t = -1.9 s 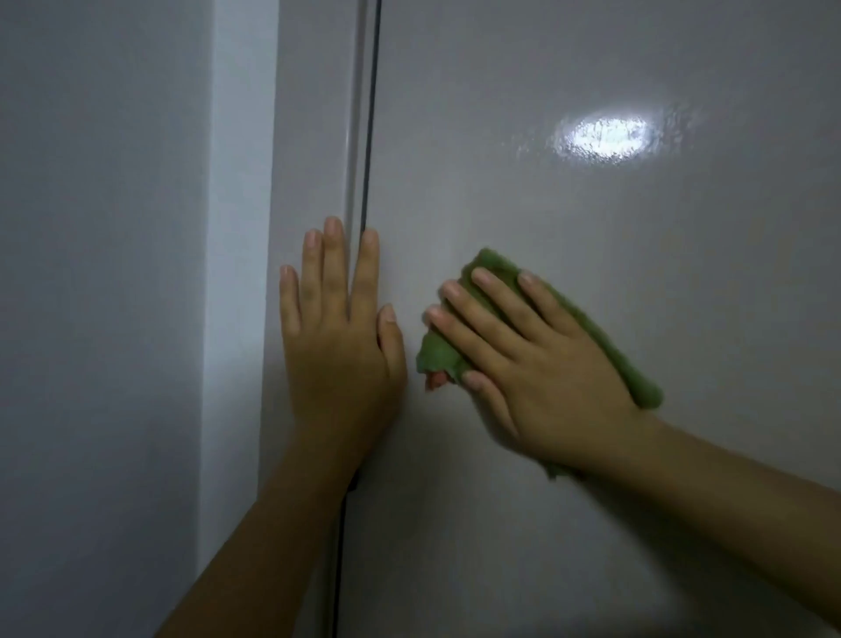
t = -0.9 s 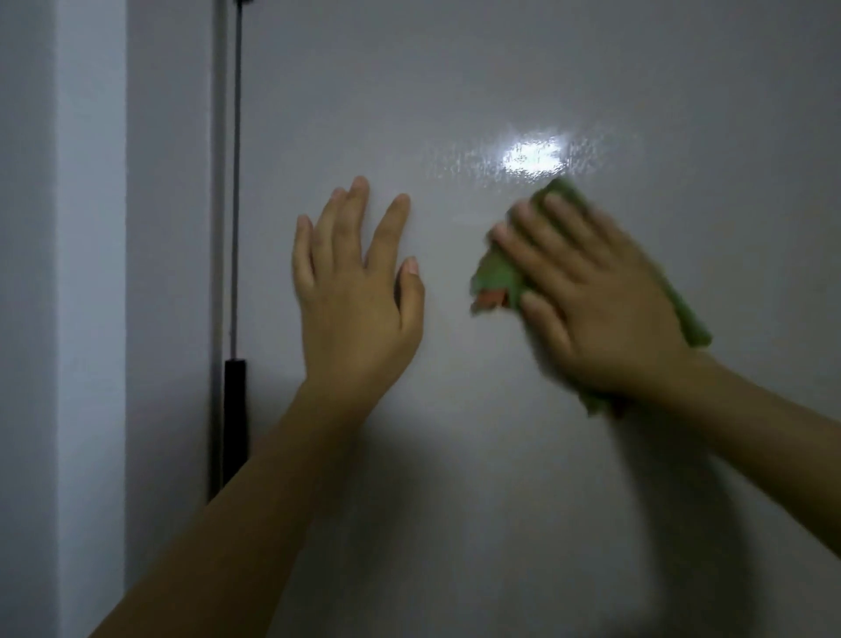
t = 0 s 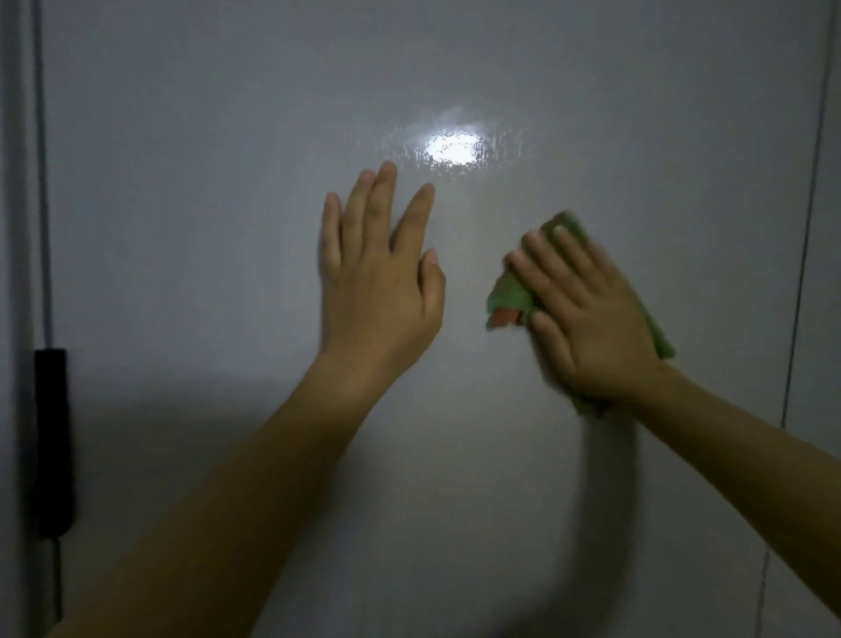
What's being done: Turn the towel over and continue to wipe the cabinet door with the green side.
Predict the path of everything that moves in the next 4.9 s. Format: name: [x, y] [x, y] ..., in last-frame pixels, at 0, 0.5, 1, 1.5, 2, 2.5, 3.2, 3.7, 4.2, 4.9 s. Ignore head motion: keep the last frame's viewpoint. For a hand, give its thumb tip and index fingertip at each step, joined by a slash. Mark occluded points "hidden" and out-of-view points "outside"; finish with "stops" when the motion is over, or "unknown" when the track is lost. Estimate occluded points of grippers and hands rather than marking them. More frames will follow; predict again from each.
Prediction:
green and red towel: [581, 308] [636, 328] [732, 325] [809, 327] outside outside [796, 464] [749, 448] [717, 476] [729, 417]
left hand: [428, 244]/[416, 175] [448, 240]/[427, 181] [613, 274]/[603, 204] [680, 284]/[662, 217] [732, 286]/[722, 218] [762, 302]/[741, 226] [762, 305]/[740, 229] [676, 336]/[657, 272] [633, 351]/[604, 287] [563, 353]/[538, 294]
right hand: [531, 303]/[522, 245] [586, 324]/[575, 268] [684, 315]/[684, 261] [769, 308]/[777, 258] [826, 307]/outside outside [744, 456]/[748, 403] [699, 439]/[697, 386] [663, 476]/[651, 430] [698, 384]/[716, 341]

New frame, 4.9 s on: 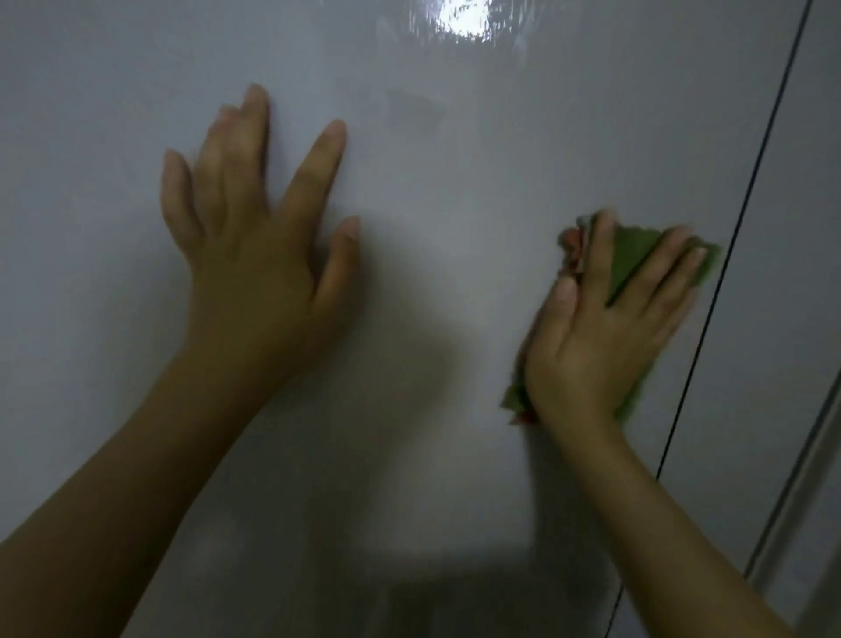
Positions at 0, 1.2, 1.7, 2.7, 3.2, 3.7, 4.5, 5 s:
green and red towel: [611, 313] [264, 357] [179, 338] outside outside outside [120, 445] [312, 400]
left hand: [350, 214]/[321, 124] [64, 272]/[42, 181] outside outside outside outside outside [35, 450]/outside
right hand: [576, 269]/[618, 210] [212, 358]/[184, 293] [134, 341]/[92, 275] outside outside outside [91, 444]/[48, 380] [277, 374]/[306, 313]

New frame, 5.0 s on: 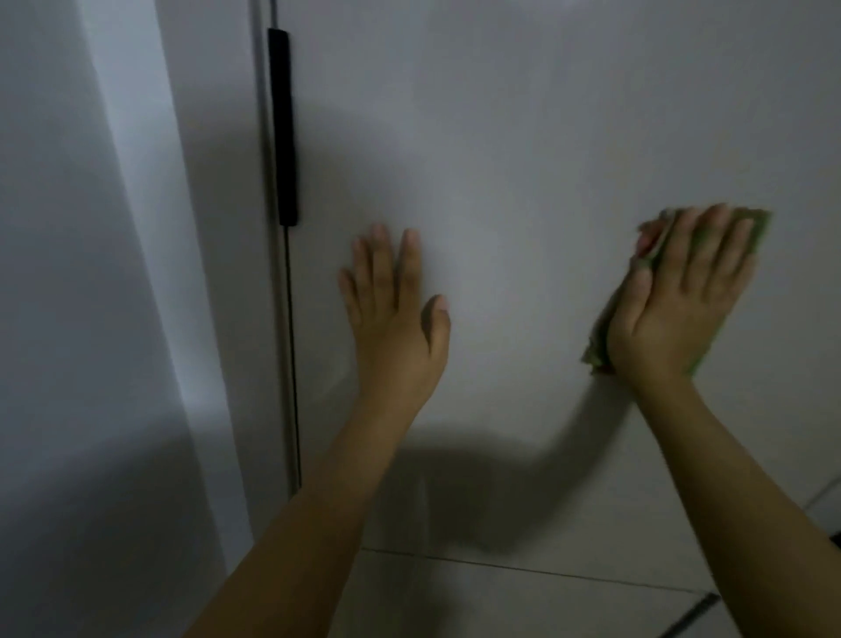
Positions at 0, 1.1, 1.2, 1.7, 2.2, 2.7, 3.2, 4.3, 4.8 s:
green and red towel: [678, 284] [826, 304] [758, 331] outside outside outside [835, 427] [674, 324] [548, 307]
left hand: [437, 293]/[401, 233] [629, 313]/[572, 245] [682, 310]/[633, 244] [795, 340]/[754, 276] outside/[759, 276] outside/[761, 274] [838, 351]/[756, 275] [554, 324]/[533, 260] [438, 320]/[408, 258]
right hand: [640, 260]/[691, 207] outside [718, 310]/[767, 258] outside outside outside [786, 412]/[826, 372] [616, 310]/[625, 257] [503, 303]/[489, 259]

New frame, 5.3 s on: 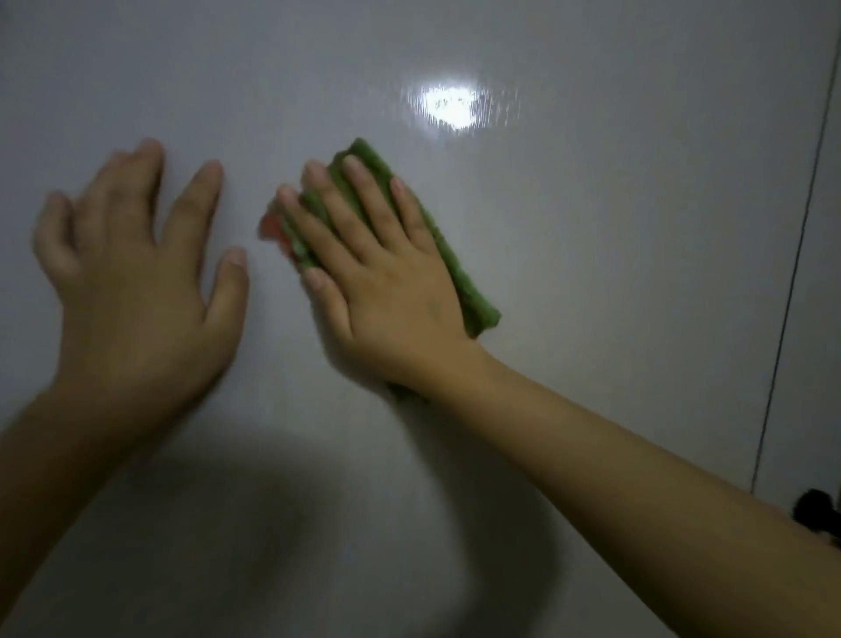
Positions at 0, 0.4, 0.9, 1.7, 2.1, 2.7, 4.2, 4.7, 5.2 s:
green and red towel: [374, 260] [377, 328] [252, 379] [184, 441] [237, 438] [468, 348] [667, 357] [740, 396] [747, 431]
left hand: [231, 249]/[194, 164] [211, 356]/[183, 268] [25, 466]/outside outside [18, 499]/[0, 404] [229, 467]/[213, 360] [418, 420]/[384, 348] [599, 470]/[579, 371] [675, 473]/[673, 398]
right hand: [314, 267]/[296, 193] [295, 323]/[283, 242] [143, 390]/[99, 309] [78, 464]/[30, 388] [135, 456]/[98, 374] [389, 323]/[398, 245] [657, 312]/[690, 258] [749, 359]/[778, 313] [755, 389]/[798, 357]

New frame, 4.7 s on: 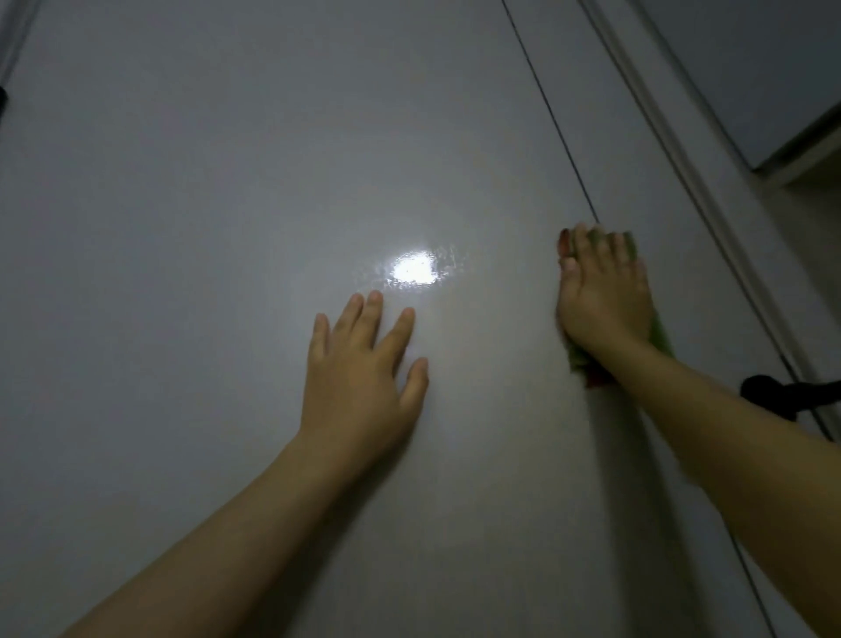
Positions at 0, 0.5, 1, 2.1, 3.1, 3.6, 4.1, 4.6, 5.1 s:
green and red towel: [608, 305] [639, 336] [676, 352] [633, 456] [559, 415] [477, 383] [375, 493] [297, 536] [220, 525]
left hand: [425, 355]/[407, 298] [531, 359]/[504, 299] [544, 371]/[508, 314] [520, 365]/[504, 313] [372, 353]/[369, 303] [366, 361]/[368, 298] [181, 516]/[189, 449] outside outside
right hand: [576, 261]/[592, 227] [609, 289]/[630, 253] [663, 306]/[695, 278] [578, 424]/[566, 367] [507, 375]/[518, 320] [423, 348]/[428, 293] [308, 500]/[289, 436] [218, 567]/[193, 500] [137, 554]/[116, 491]

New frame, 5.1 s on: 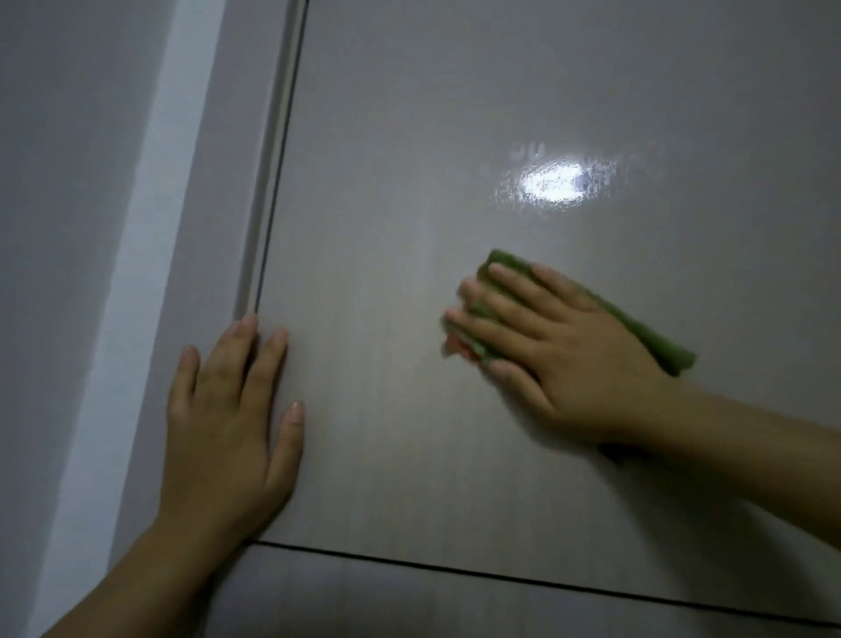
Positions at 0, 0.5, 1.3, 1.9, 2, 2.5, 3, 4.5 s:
green and red towel: [562, 349] [504, 335] [354, 513] [616, 424] [653, 397] [754, 366] outside outside
left hand: [296, 394]/[271, 326] [277, 411]/[253, 337] [223, 449]/[200, 378] [338, 448]/[303, 369] [373, 446]/[341, 365] [526, 423]/[491, 343] [604, 428]/[559, 355] [837, 541]/[808, 444]
right hand: [487, 354]/[458, 300] [432, 343]/[405, 290] [282, 536]/[264, 464] [535, 411]/[523, 344] [583, 360]/[598, 291] [677, 325]/[699, 258] [792, 358]/[820, 295] outside

